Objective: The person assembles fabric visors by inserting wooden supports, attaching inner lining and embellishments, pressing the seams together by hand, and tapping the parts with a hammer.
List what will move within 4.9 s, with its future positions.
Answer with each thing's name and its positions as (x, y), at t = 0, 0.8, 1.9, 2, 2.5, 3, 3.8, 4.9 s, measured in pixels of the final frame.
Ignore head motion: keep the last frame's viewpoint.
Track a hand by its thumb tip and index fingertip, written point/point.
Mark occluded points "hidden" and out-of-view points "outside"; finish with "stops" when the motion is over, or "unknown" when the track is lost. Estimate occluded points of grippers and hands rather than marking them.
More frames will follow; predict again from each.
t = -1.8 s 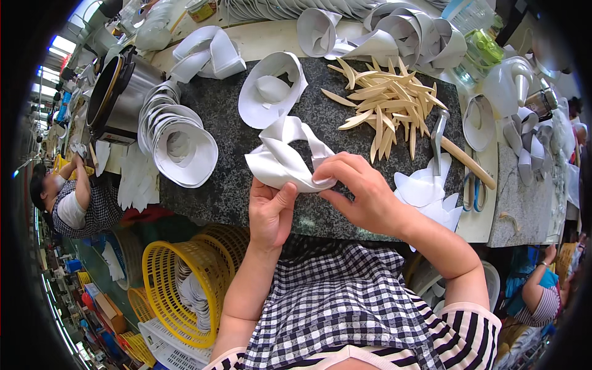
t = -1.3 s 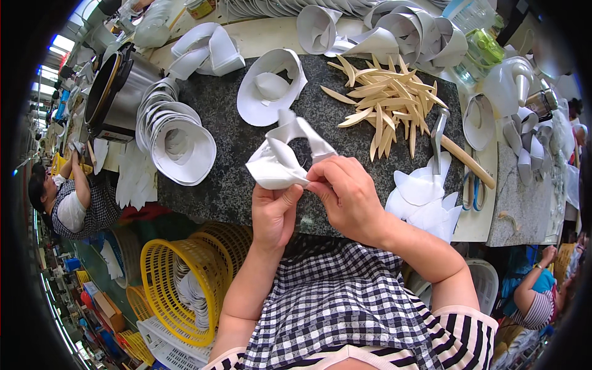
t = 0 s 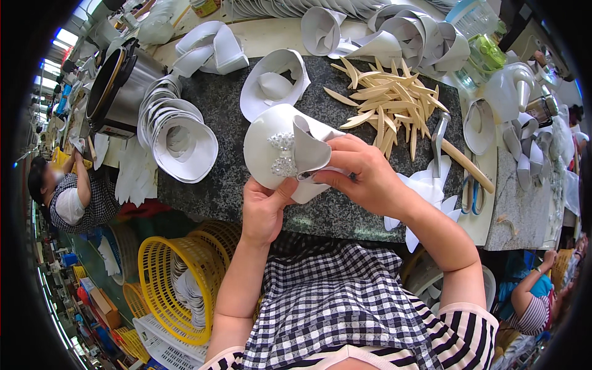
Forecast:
white fabric visor piece with rhinestone bow: (289, 150) (293, 157) (290, 174) (294, 174) (295, 169) (299, 173) (297, 174) (294, 169)
left hand: (292, 180)/(291, 162) (287, 185)/(287, 161) (288, 192)/(287, 168) (290, 195)/(291, 170) (288, 190)/(287, 165) (288, 196)/(289, 163) (297, 197)/(291, 169) (287, 181)/(287, 161)
right hand: (320, 181)/(318, 166) (323, 188)/(322, 181) (316, 172)/(317, 161) (319, 174)/(322, 157) (324, 186)/(332, 173) (328, 199)/(321, 192) (325, 204)/(319, 198) (311, 183)/(318, 173)

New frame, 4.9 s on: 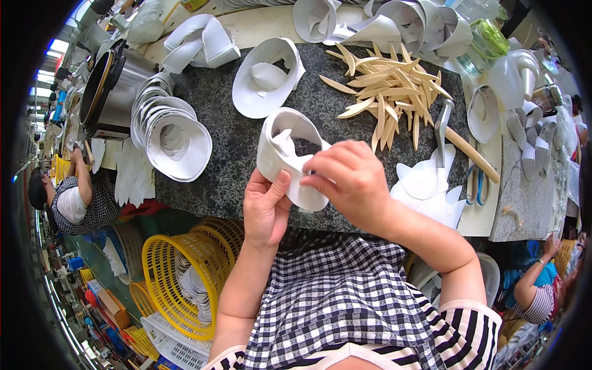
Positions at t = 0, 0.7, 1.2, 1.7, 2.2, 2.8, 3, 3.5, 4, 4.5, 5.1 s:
white fabric visor piece with rhinestone bow: (290, 162) (292, 168) (291, 170) (280, 153) (290, 154) (298, 148) (254, 136) (319, 177) (341, 217) (319, 177) (331, 214)
left hand: (283, 175)/(283, 153) (269, 184)/(268, 155) (282, 187)/(279, 167) (273, 181)/(266, 161) (278, 187)/(273, 157) (302, 187)/(289, 164) (292, 182)/(288, 176) (311, 204)/(322, 180) (325, 221)/(328, 196) (311, 201)/(323, 180) (325, 211)/(336, 185)
right hand: (309, 177)/(315, 166) (309, 192)/(311, 184) (296, 166)/(304, 170) (288, 181)/(290, 165) (299, 191)/(299, 176) (305, 186)/(304, 175) (325, 200)/(323, 183) (361, 200)/(351, 189) (366, 227)/(345, 200) (353, 205)/(348, 197) (352, 226)/(335, 206)

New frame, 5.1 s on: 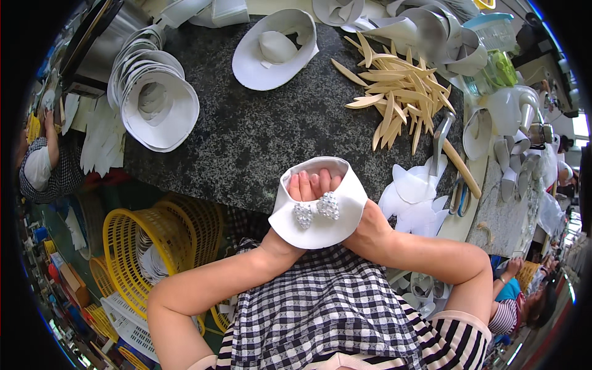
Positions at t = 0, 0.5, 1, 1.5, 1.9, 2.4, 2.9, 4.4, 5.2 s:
white fabric visor piece with rhinestone bow: (317, 206) (292, 170) (290, 155) (282, 145) (281, 140) (281, 135) (281, 133) (332, 193) (304, 164)
left hand: (311, 202)/(329, 176) (284, 190)/(297, 162) (291, 186)/(299, 175) (293, 168)/(296, 158) (288, 164)/(296, 156) (283, 163)/(293, 153) (285, 163)/(295, 155) (319, 205)/(325, 182) (300, 182)/(317, 160)
right hand: (336, 221)/(321, 198) (334, 210)/(329, 192) (335, 205)/(316, 182) (325, 200)/(317, 179) (319, 197)/(314, 178) (313, 192)/(315, 180) (312, 190)/(312, 179) (350, 208)/(336, 183) (344, 180)/(338, 168)

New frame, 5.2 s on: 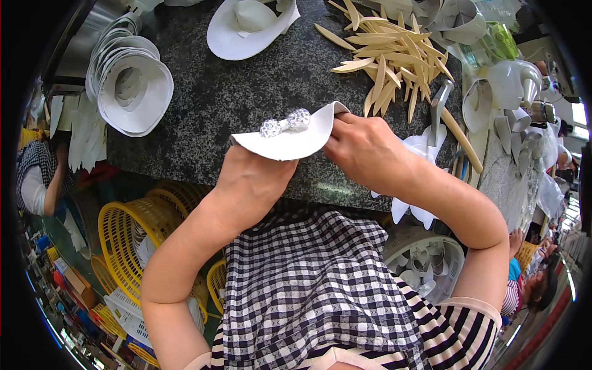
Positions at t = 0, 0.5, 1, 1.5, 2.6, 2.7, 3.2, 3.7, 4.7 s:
white fabric visor piece with rhinestone bow: (289, 136) (292, 144) (295, 156) (270, 146) (279, 120) (279, 126) (261, 113) (256, 104) (263, 112)
left hand: (284, 156)/(302, 130) (284, 167)/(301, 146) (284, 177)/(304, 155) (252, 177)/(257, 140) (278, 158)/(284, 139) (280, 162)/(283, 143) (252, 169)/(255, 137) (256, 150)/(262, 134) (260, 143)/(268, 130)
right hand: (334, 151)/(326, 139) (338, 158)/(327, 147) (333, 172)/(330, 166) (314, 179)/(312, 164) (326, 163)/(318, 143) (327, 164)/(313, 140) (329, 151)/(326, 141) (296, 157)/(282, 141) (308, 165)/(289, 135)

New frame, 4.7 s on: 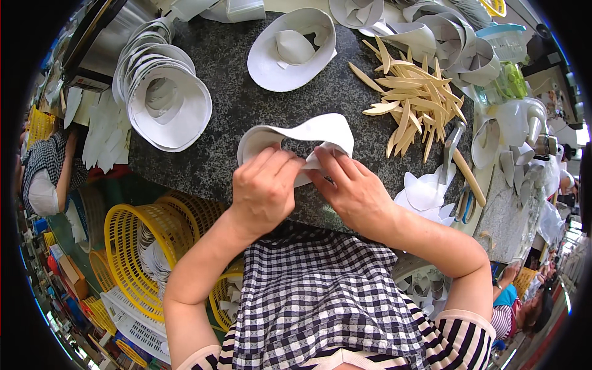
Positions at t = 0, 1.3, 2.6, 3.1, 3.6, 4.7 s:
white fabric visor piece with rhinestone bow: (296, 143) (292, 151) (304, 175) (296, 179) (309, 165) (321, 152)
left hand: (291, 173)/(301, 162) (281, 204)/(289, 184) (286, 230)/(302, 210) (291, 231)/(302, 219) (286, 199)/(296, 177) (305, 194)/(307, 170)
right hand: (333, 197)/(318, 167) (326, 208)/(305, 182) (342, 211)/(326, 197) (350, 196)/(353, 175) (338, 213)/(328, 193) (352, 203)/(335, 183)

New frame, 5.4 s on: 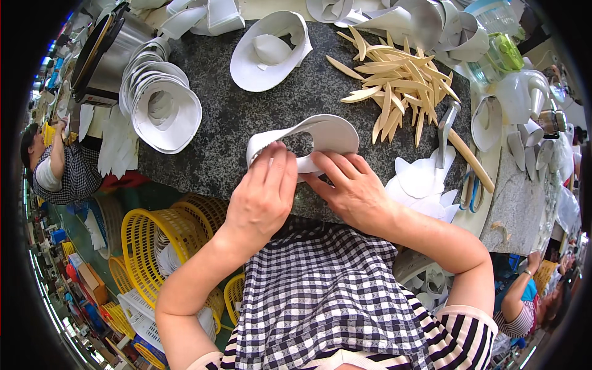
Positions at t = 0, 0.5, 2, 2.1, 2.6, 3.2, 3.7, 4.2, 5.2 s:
white fabric visor piece with rhinestone bow: (305, 143) (294, 141) (303, 159) (303, 160) (290, 165) (291, 173) (307, 149) (321, 160) (321, 157)
hammer with wooden handle: (459, 144) (459, 144) (459, 144) (459, 144) (459, 144) (459, 144) (459, 144) (483, 137) (376, 182)
left hand: (284, 179)/(286, 156) (273, 182)/(273, 168) (290, 196)/(291, 173) (287, 198)/(289, 172) (254, 202)/(262, 175) (264, 206)/(268, 185) (277, 201)/(285, 176) (292, 206)/(299, 188) (301, 203)/(306, 187)
right hand: (329, 196)/(313, 172) (311, 202)/(293, 179) (331, 194)/(315, 171) (337, 195)/(321, 174) (326, 201)/(307, 175) (324, 205)/(306, 180) (363, 198)/(347, 185) (476, 136)/(477, 123) (349, 191)/(351, 181)

